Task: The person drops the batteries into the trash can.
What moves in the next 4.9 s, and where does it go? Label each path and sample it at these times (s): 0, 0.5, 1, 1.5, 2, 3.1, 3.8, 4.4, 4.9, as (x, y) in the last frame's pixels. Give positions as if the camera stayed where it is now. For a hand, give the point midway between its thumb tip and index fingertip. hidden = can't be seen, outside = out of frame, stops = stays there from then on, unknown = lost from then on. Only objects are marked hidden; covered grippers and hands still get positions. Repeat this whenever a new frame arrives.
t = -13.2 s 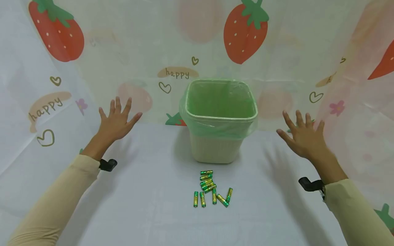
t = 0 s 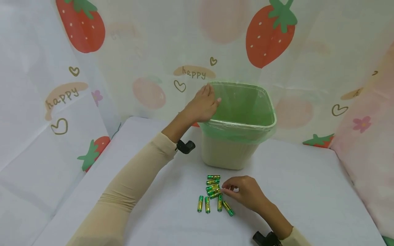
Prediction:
green and gold battery: (228, 208) (228, 208) (228, 208) (227, 208) (227, 205) (234, 181) (238, 167) (237, 154) (239, 140)
right hand: (217, 186) (217, 196) (220, 203) (223, 205) (225, 202) (227, 180) (231, 167) (229, 155) (232, 143)

